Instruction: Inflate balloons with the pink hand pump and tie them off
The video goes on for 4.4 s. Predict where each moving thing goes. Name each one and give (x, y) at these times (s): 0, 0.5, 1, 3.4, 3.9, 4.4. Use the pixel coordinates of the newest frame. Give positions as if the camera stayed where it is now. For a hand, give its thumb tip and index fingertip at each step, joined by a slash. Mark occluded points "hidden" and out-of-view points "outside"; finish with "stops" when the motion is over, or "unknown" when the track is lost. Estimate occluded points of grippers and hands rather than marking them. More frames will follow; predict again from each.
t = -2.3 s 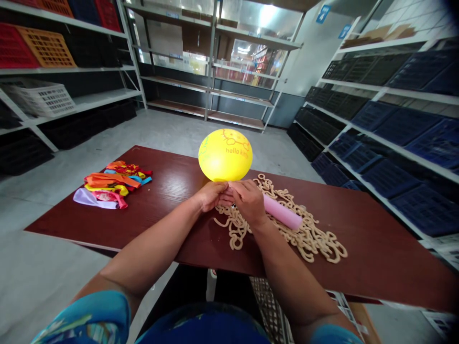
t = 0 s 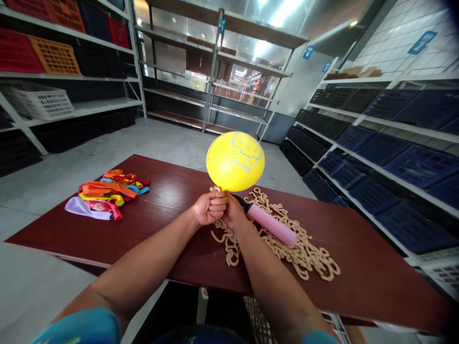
yellow Hello Kitty balloon: (235, 161) (243, 160) (222, 166) (223, 168) (211, 172) (206, 164)
beige rubber tie: hidden hidden (216, 193) (223, 195) (228, 199) hidden
left hand: (223, 193)/(217, 196) (219, 191)/(214, 194) (215, 187)/(214, 197) (223, 191)/(219, 201) (230, 204)/(222, 210) (213, 187)/(214, 194)
right hand: (223, 190)/(215, 189) (218, 193)/(218, 198) (219, 197)/(216, 196) (223, 192)/(224, 195) (230, 191)/(230, 193) (222, 196)/(221, 197)

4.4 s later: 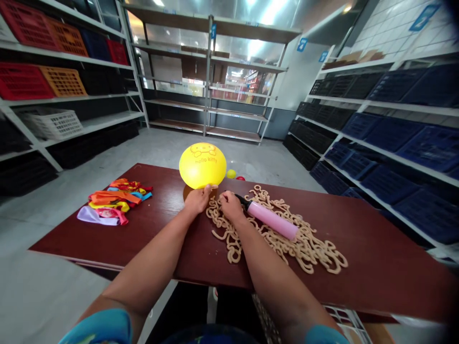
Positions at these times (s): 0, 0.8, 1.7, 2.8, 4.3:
yellow Hello Kitty balloon: (203, 166) (214, 152) hidden hidden hidden
orange balloon: (115, 196) (115, 196) (122, 195) (210, 181) (192, 184)
pink hand pump: (269, 218) (269, 218) (269, 218) (269, 218) (258, 212)
left hand: (211, 187)/(213, 194) (219, 178)/(214, 181) (127, 203)/(135, 197) (206, 181)/(206, 182) (200, 181)/(201, 176)
right hand: (222, 195)/(221, 197) (217, 202)/(215, 203) (216, 202)/(216, 204) (216, 195)/(220, 190) (266, 214)/(272, 211)

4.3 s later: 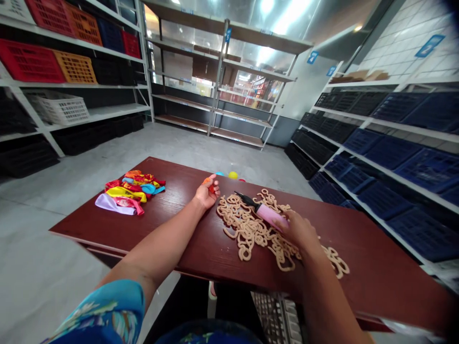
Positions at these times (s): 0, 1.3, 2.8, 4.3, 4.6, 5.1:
orange balloon: (209, 182) (199, 178) (166, 103) (203, 150) (183, 120) (187, 130)
pink hand pump: (268, 214) (234, 199) (233, 188) (235, 193) stops
left hand: (213, 179)/(214, 175) (206, 176)/(203, 172) (185, 109)/(183, 120) (216, 152)/(217, 164) (203, 131)/(202, 143) (204, 137)/(205, 148)
right hand: (275, 217)/(281, 215) (244, 212)/(247, 201) (237, 207)/(243, 198) stops

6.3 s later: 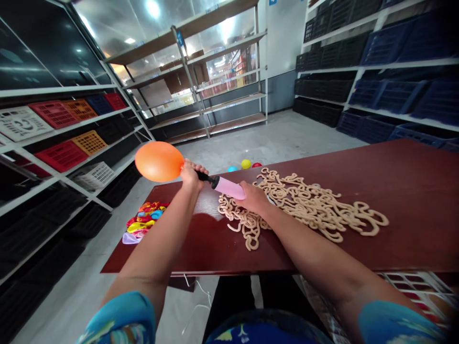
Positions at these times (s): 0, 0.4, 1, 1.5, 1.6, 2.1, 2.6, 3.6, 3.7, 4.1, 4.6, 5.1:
orange balloon: (159, 161) (120, 140) (158, 159) (95, 147) (96, 146) (159, 152) (70, 110) (78, 109) (101, 121) (155, 146) (77, 120) (153, 148)
pink hand pump: (227, 186) (228, 183) (235, 182) (233, 182) stops
left hand: (187, 156)/(192, 169) (163, 139)/(168, 153) (191, 153)/(200, 168) (147, 144)/(155, 158) (147, 145)/(157, 159) (193, 154)/(202, 169) (142, 123)/(155, 141) (147, 118)/(159, 140) (159, 125)/(170, 145) (195, 148)/(202, 165) (145, 125)/(153, 145) (193, 148)/(201, 164)
right hand: (237, 199)/(240, 189) (238, 196)/(241, 186) (244, 192)/(247, 183) (244, 191)/(246, 182) (245, 192)/(246, 183) (242, 194)/(245, 184) stops

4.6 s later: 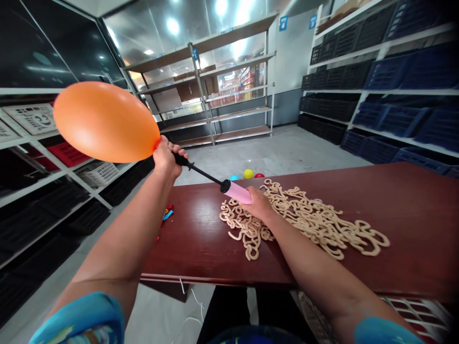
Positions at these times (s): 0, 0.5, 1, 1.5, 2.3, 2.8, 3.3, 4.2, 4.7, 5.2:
orange balloon: (106, 122) (167, 151) (96, 119) (163, 154) (155, 148) (93, 126) (163, 151) (148, 145) (94, 137) (154, 150)
left hand: (162, 131)/(167, 149) (203, 154)/(209, 170) (159, 130)/(166, 148) (202, 156)/(207, 171) (197, 154)/(201, 168) (164, 140)/(167, 156) (201, 158)/(206, 171) (195, 152)/(201, 167) (167, 147)/(171, 161) (196, 157)/(200, 168)

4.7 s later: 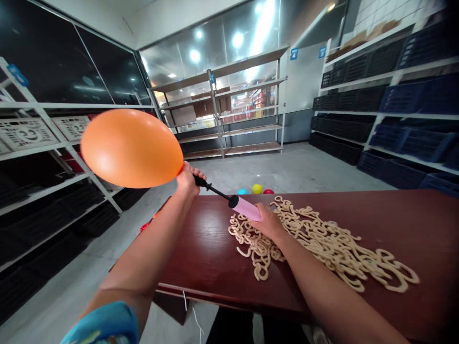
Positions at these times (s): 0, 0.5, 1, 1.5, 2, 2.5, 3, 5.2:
orange balloon: (131, 148) (175, 161) (142, 155) (182, 171) (139, 156) (181, 174) (173, 187) (238, 160)
pink hand pump: (243, 206) (245, 206) (240, 206) (243, 206) (240, 207) (241, 207) (242, 210) (265, 230)
left hand: (187, 159)/(189, 172) (211, 170)/(214, 181) (190, 163)/(191, 174) (215, 176)/(217, 184) (186, 164)/(188, 174) (214, 179)/(216, 188) (213, 187)/(217, 196) (231, 202)/(228, 204)
right hand: (251, 219)/(254, 209) (253, 219)/(256, 211) (253, 219)/(255, 210) (255, 220)/(259, 213) (254, 218)/(255, 210) (254, 220)/(258, 213) (245, 219)/(250, 199) (240, 236)/(240, 229)

